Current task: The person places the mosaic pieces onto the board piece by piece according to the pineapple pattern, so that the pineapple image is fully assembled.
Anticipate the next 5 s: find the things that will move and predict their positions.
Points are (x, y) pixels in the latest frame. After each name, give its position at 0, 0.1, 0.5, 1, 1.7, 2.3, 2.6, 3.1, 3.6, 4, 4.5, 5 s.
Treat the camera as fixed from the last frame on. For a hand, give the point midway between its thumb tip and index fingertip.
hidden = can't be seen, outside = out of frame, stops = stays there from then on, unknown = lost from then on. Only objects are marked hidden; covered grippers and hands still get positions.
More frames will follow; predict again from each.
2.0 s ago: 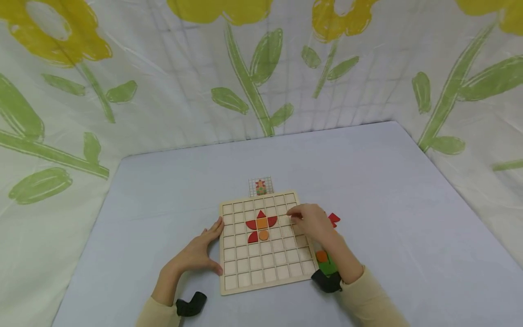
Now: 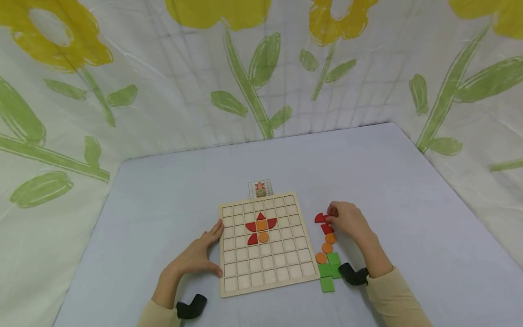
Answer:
red quarter-circle piece: (330, 218) (330, 218) (331, 216) (330, 215) (305, 223) (277, 233) stops
right hand: (325, 220) (326, 218) (325, 219) (324, 217) (298, 224) (269, 235) (268, 236) (269, 234) (271, 233) (298, 221) (319, 236) (329, 237)

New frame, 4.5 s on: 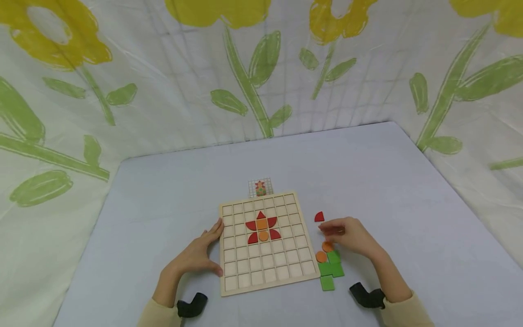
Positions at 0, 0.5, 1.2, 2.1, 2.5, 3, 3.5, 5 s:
orange circle piece: (330, 238) (330, 237) (331, 240) (316, 233) (300, 235) (269, 246) (254, 249) (253, 250)
right hand: (319, 235) (329, 236) (327, 244) (313, 235) (295, 237) (264, 248) (249, 251) (315, 248)

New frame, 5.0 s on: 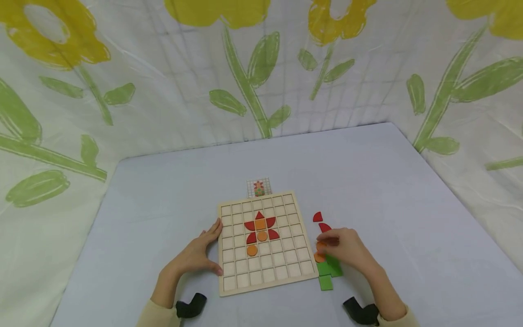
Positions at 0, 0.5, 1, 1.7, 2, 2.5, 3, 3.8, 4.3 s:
green square piece: (325, 282) (325, 283) (325, 285) (305, 263) (288, 256) (272, 246) (266, 248) stops
right hand: (313, 248) (321, 284) (320, 291) (300, 266) (283, 257) (265, 248) (260, 251) (262, 248) (311, 243)

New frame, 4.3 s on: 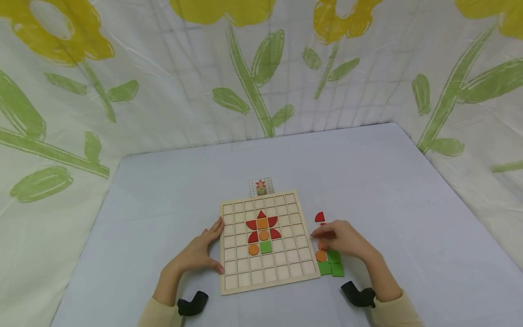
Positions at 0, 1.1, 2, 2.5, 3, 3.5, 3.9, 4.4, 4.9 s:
orange circle piece: (323, 245) (326, 245) (321, 239) (309, 242) (281, 244) stops
right hand: (313, 243) (325, 245) (317, 243) (304, 244) (278, 245) (273, 246) (274, 245) (299, 233) (323, 235)

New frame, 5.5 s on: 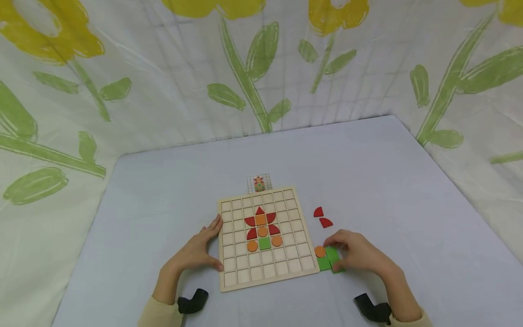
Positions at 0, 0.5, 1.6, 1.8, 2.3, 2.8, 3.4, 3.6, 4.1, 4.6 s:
green square piece: (336, 263) (334, 251) (311, 246) (290, 253) (255, 258) stops
green square piece: (332, 253) (330, 243) stops
right hand: (324, 258) (328, 251) (308, 249) (286, 255) (250, 263) (249, 263) (252, 259) (265, 249) (310, 246) (313, 241)

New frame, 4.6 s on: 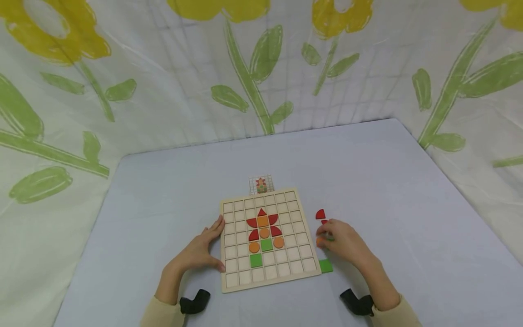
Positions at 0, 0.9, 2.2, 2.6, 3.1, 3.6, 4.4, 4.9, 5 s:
orange circle piece: (322, 245) (295, 244) (269, 258) stops
green square piece: (333, 244) (333, 244) (333, 244) (333, 244) (328, 245) (293, 251) (282, 257) stops
right hand: (315, 242) (289, 246) (284, 251) (325, 247) (322, 249) (287, 254) (275, 258) (305, 220) (311, 215)

